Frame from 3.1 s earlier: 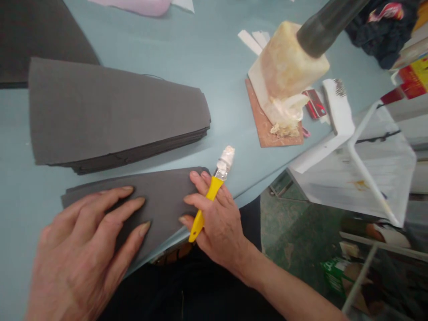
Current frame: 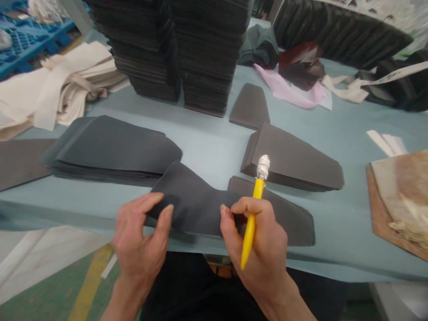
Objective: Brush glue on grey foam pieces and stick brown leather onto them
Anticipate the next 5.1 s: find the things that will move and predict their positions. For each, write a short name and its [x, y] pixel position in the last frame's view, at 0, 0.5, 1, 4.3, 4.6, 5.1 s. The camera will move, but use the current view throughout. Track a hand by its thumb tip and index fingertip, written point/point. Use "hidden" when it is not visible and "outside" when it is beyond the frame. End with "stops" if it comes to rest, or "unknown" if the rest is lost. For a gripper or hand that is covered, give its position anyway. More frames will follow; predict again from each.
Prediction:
yellow-handled glue brush: [256, 203] [263, 220] [295, 235] [398, 233] [381, 234] [374, 229]
dark blue-grey leather piece: [194, 203] [210, 207] [232, 220] [277, 218] [286, 221] [288, 226]
left hand: [169, 207]/[165, 197] [166, 191]/[159, 193] [169, 202]/[167, 196] [227, 213]/[242, 210] [234, 216]/[237, 211] [239, 218]/[238, 213]
right hand: [229, 207]/[233, 214] [237, 224]/[237, 235] [272, 241]/[269, 253] [348, 233]/[352, 231] [333, 234]/[347, 237] [310, 229]/[336, 230]

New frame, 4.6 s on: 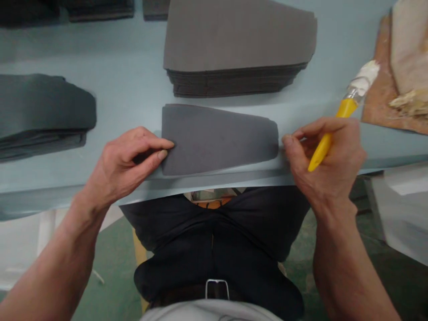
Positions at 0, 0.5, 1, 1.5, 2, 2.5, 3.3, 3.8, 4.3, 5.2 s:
yellow-handled glue brush: [343, 114] [336, 112] [334, 116] [325, 117] [328, 117] [334, 114] [332, 114] [330, 112] [345, 112] [333, 53]
dark blue-grey leather piece: [217, 139] [217, 138] [214, 138] [210, 139] [211, 140] [213, 133] [212, 129] stops
left hand: [167, 154]/[174, 148] [166, 153]/[175, 150] [164, 154]/[176, 149] [168, 174]/[167, 147] [164, 172]/[165, 152] [166, 167]/[166, 149] [166, 164]/[166, 150] [165, 165]/[166, 151] [155, 148]/[150, 134] [187, 34]/[177, 74]
right hand: [286, 138]/[304, 136] [265, 143]/[295, 134] [267, 143]/[298, 132] [267, 141]/[289, 136] [263, 156]/[286, 137] [264, 151]/[288, 136] [263, 150]/[288, 134] [263, 148]/[283, 135] [280, 136]/[296, 129] [276, 82]/[293, 75]

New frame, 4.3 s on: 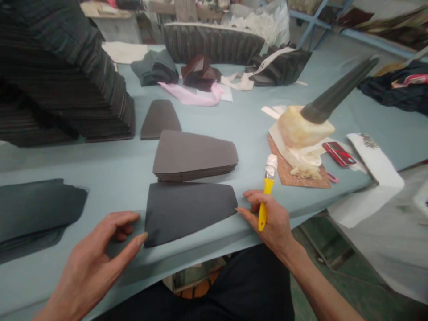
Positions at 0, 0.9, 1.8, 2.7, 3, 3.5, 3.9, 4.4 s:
yellow-handled glue brush: [267, 189] [252, 155] [286, 168] [259, 185] [257, 181] stops
dark blue-grey leather piece: [190, 210] [190, 208] [190, 208] [191, 203] [191, 196] stops
stack of grey foam pieces: [194, 156] [197, 154] [217, 144] stops
left hand: [143, 234]/[138, 219] [172, 162]/[164, 171] [189, 152]/[176, 154] [148, 244]/[151, 227] [149, 231]/[153, 218] [149, 230]/[157, 209] [142, 199]/[151, 183] [161, 175]/[172, 169]
right hand: [239, 206]/[248, 200] [229, 169]/[238, 164] [251, 183]/[263, 175] [227, 213]/[241, 196] [226, 208]/[241, 194] [226, 209]/[239, 195] [225, 208]/[239, 195] [227, 207]/[240, 191]

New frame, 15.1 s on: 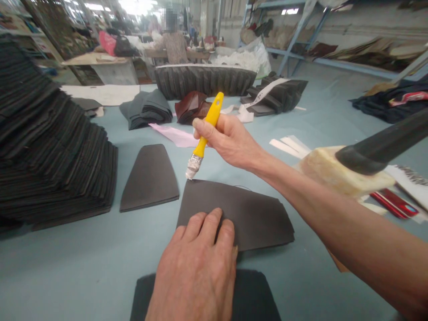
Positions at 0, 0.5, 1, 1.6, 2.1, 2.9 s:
yellow-handled glue brush: [204, 139] [203, 141] [217, 144] [255, 150] [290, 159] [365, 165]
left hand: [224, 243]/[230, 226] [222, 246]/[230, 227] [224, 243]/[230, 229] [227, 245]/[229, 226] [222, 250]/[227, 226] [232, 252]/[228, 224]
right hand: [186, 120]/[194, 143] [180, 126]/[193, 146] [194, 138]/[206, 152] [233, 146]/[248, 163] [274, 151]/[282, 171] [352, 155]/[329, 176]

